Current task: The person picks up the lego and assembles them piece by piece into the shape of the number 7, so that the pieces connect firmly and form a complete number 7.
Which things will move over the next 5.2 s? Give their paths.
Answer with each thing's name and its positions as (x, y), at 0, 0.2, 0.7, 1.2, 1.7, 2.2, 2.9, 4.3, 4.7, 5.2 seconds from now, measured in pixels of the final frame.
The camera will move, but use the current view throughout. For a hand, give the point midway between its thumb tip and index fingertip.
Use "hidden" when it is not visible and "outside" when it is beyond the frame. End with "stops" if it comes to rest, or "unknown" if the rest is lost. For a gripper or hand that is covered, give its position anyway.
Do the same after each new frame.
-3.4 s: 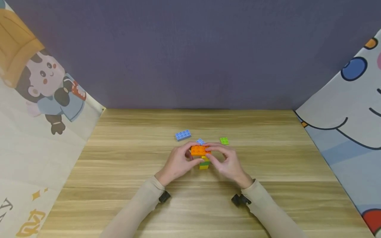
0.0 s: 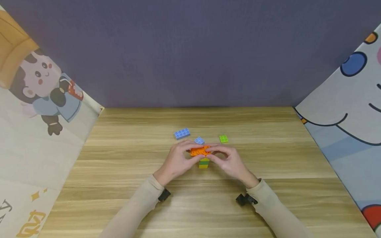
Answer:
lime green square brick: (224, 139) (224, 139) (224, 139) (224, 139) (224, 139) (224, 139) (223, 138) (205, 138) (197, 141) (190, 143)
left hand: (206, 153) (207, 154) (198, 148) (204, 141) (217, 139) (225, 140) (227, 140) (209, 139) (201, 144) (194, 145)

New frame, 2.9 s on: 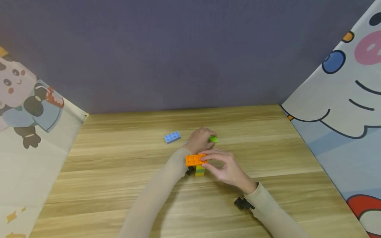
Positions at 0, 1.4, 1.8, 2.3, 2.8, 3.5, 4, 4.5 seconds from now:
lime green square brick: (214, 139) (195, 142) (187, 146) (179, 148) (176, 155) (178, 161) stops
left hand: (218, 141) (199, 142) (191, 147) (185, 149) (182, 154) (184, 163) stops

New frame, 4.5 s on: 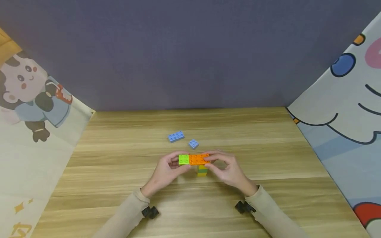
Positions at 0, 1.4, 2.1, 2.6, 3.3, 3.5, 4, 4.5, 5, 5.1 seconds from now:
right hand: (207, 165) (208, 158) (201, 147) (199, 142) (189, 137) (186, 137) (183, 135) stops

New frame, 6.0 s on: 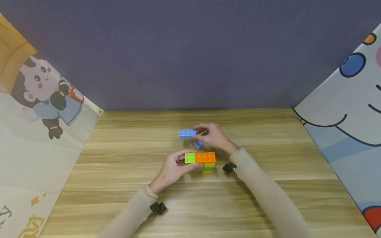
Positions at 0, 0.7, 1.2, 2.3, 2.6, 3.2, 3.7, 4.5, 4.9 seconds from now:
light blue long brick: (188, 134) (196, 133) (203, 140) (198, 153) stops
left hand: (199, 160) (200, 160) (200, 160) (201, 160) (200, 161) (201, 161) (202, 162) (202, 160) (198, 152)
right hand: (193, 134) (203, 134) (210, 142) (205, 156) (205, 157) stops

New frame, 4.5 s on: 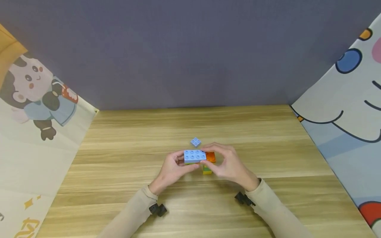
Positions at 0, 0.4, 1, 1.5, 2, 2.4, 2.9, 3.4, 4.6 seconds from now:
left hand: (198, 161) (194, 153) (195, 153) (201, 155) (203, 158) stops
right hand: (202, 159) (202, 160) (202, 159) (202, 160) (203, 159) (205, 158) (211, 144) (205, 141) (195, 142)

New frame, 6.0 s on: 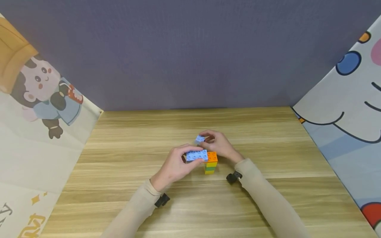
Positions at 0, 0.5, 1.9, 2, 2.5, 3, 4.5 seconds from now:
light blue square brick: (201, 139) (205, 138) (211, 145) (212, 146) (212, 150) (211, 152) (212, 154)
right hand: (200, 140) (205, 138) (213, 146) (214, 147) (213, 152) (213, 150) (214, 155)

